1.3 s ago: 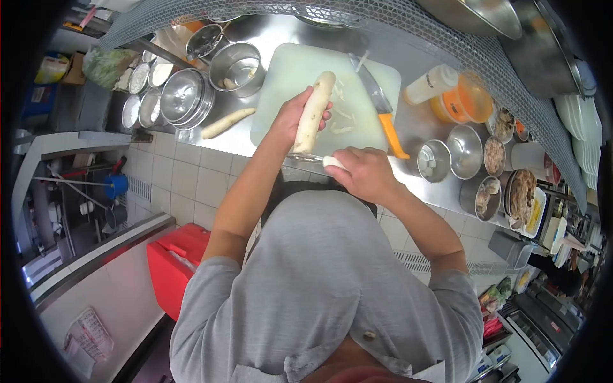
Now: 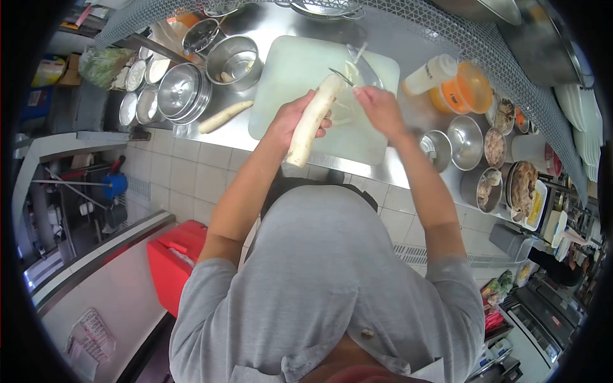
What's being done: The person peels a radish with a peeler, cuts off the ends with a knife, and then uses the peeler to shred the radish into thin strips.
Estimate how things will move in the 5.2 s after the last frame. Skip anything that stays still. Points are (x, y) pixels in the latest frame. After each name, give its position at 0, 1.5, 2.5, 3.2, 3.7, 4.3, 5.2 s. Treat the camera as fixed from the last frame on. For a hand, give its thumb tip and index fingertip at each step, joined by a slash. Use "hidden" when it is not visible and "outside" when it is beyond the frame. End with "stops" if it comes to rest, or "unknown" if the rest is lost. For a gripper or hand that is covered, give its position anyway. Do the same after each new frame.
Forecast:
thick white radish: (313, 120) (313, 84) (326, 99) (320, 101) (312, 103) (325, 100) (317, 107)
white-handled peeler: (354, 87) (368, 123) (386, 97) (332, 140) (384, 101) (341, 150) (377, 98)
left hand: (311, 90)/(332, 99) (311, 54)/(320, 65) (325, 72)/(335, 80) (313, 72)/(334, 84) (304, 73)/(325, 82) (320, 73)/(342, 83) (309, 80)/(330, 89)
right hand: (355, 91)/(362, 100) (369, 132)/(381, 135) (385, 103)/(393, 110) (336, 148)/(346, 142) (385, 105)/(398, 115) (348, 157)/(357, 154) (378, 108)/(385, 110)

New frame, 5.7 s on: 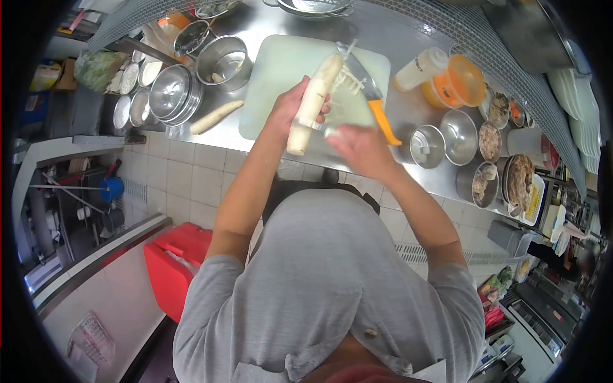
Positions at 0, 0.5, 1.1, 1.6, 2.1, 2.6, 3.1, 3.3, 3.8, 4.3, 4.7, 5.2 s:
thick white radish: (312, 103) (304, 110) (309, 101) (313, 99) (304, 109) (313, 105) (313, 110) (314, 116) (309, 109) (310, 108) (316, 102) (312, 112)
white-handled peeler: (327, 131) (373, 94) (351, 117) (323, 145) (368, 93) (361, 111) (338, 109) (371, 76) (373, 104) (386, 108) (320, 152) (374, 73)
left hand: (303, 76)/(326, 87) (294, 81)/(316, 91) (303, 71)/(318, 87) (305, 72)/(328, 85) (295, 81)/(315, 92) (306, 78)/(325, 90) (306, 79)/(329, 95) (307, 85)/(329, 101) (303, 79)/(327, 88) (304, 80)/(323, 90) (308, 76)/(328, 89) (306, 81)/(323, 93)
right hand: (330, 140)/(341, 138) (372, 102)/(385, 108) (356, 126)/(368, 127) (328, 154)/(339, 150) (367, 91)/(381, 98) (361, 122)/(371, 125) (338, 119)/(348, 120) (371, 76)/(382, 83) (375, 111)/(392, 113) (386, 116)/(400, 120) (324, 161)/(336, 157) (374, 75)/(385, 85)

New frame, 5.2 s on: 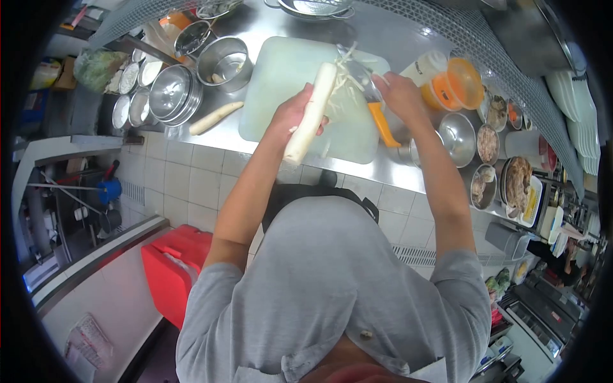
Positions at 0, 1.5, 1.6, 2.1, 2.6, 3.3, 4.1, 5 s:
thick white radish: (313, 114) (316, 95) (316, 97) (320, 96) (314, 107) (317, 102) (317, 110) (316, 110)
white-handled peeler: (374, 76) (366, 105) (369, 105) (325, 138) (376, 89) (330, 132) (373, 92) (364, 103)
left hand: (308, 82)/(324, 95) (310, 69)/(335, 76) (311, 70)/(335, 76) (311, 70)/(337, 77) (307, 76)/(329, 85) (311, 74)/(338, 82) (312, 79)/(334, 89) (311, 80)/(328, 94)
right hand: (375, 78)/(385, 87) (366, 111)/(381, 115) (370, 112)/(385, 115) (329, 148)/(345, 147) (378, 90)/(391, 96) (336, 136)/(349, 136) (372, 100)/(383, 106) (362, 112)/(375, 117)

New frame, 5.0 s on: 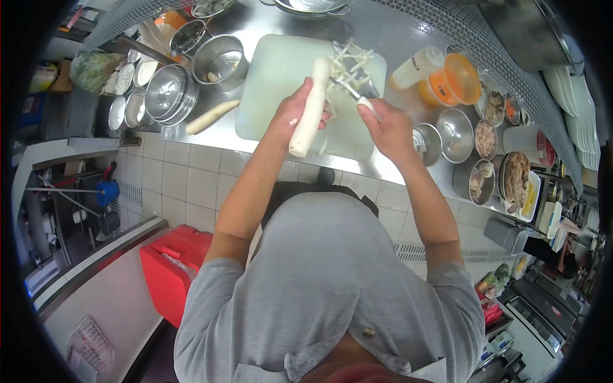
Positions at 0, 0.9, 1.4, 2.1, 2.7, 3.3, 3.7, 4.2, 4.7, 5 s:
thick white radish: (312, 107) (298, 107) (315, 114) (330, 90) (300, 125) (295, 148) (289, 147) (298, 151) (291, 149) (291, 148)
white-handled peeler: (361, 100) (365, 133) (386, 109) (374, 124) (363, 116) (341, 109) (337, 117) (346, 111) (341, 115) (340, 114)
left hand: (307, 77)/(324, 91) (317, 100)/(311, 88) (334, 111)/(335, 103) (309, 73)/(328, 74) (311, 106)/(321, 96) (312, 142)/(315, 114) (306, 139)/(312, 115) (309, 149)/(308, 110) (300, 147)/(295, 107) (301, 146)/(296, 108)
right hand: (360, 108)/(372, 113) (368, 141)/(378, 142) (365, 118)/(376, 103) (343, 127)/(353, 123) (371, 119)/(368, 119) (345, 118)/(351, 118) (339, 123)/(345, 123) (348, 115)/(357, 119) (338, 123)/(349, 127) (340, 119)/(350, 125)

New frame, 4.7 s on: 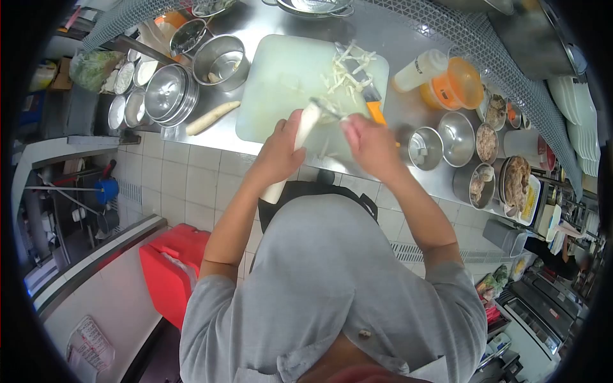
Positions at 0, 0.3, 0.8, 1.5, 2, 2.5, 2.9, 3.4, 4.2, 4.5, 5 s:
thick white radish: (292, 152) (293, 152) (296, 155) (294, 148) (297, 146) (299, 147) (297, 142) (312, 117) (295, 106) (307, 109) (313, 112)
white-handled peeler: (343, 119) (342, 118) (344, 118) (339, 127) (349, 118) (356, 111) (365, 108) (354, 122) (354, 124) (349, 127) (346, 130)
left hand: (301, 150)/(297, 110) (303, 150)/(298, 112) (311, 157)/(316, 122) (306, 140)/(323, 122) (305, 125)/(316, 121) (307, 127)/(320, 121) (310, 136)/(320, 121) (329, 114)/(329, 95) (310, 97)/(307, 83) (329, 109)/(319, 88) (335, 115)/(326, 93)
right hand: (341, 128)/(351, 131) (343, 124)/(352, 129) (347, 122)/(354, 125) (339, 135)/(348, 135) (348, 123)/(356, 129) (355, 114)/(362, 123) (366, 106)/(362, 120) (367, 113)/(352, 143) (364, 117)/(349, 145) (358, 121)/(344, 146) (354, 124)/(342, 149)

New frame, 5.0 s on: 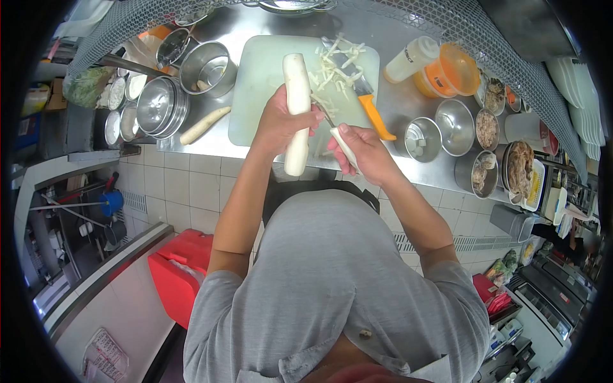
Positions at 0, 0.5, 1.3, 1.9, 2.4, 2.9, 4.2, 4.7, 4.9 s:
thick white radish: (299, 114) (300, 116) (298, 120) (296, 118) (295, 119) (290, 135) (286, 144) stops
white-handled peeler: (334, 129) (337, 135) (335, 139) (329, 138) (328, 136) (327, 122) (316, 121) (328, 108) (316, 124)
left hand: (322, 115)/(311, 93) (322, 120)/(312, 92) (322, 123)/(313, 97) (319, 121)/(306, 96) (321, 118)/(305, 97) (312, 132)/(304, 110) (303, 142)/(296, 118) (299, 140)/(291, 114) (304, 139)/(293, 111)
right hand: (342, 123)/(332, 149) (348, 124)/(337, 159) (342, 133)/(346, 167) (339, 128)/(332, 165) (339, 128)/(331, 162) (331, 130)/(344, 127) (320, 131)/(327, 125) (331, 116)/(342, 117) (320, 134)/(330, 132)

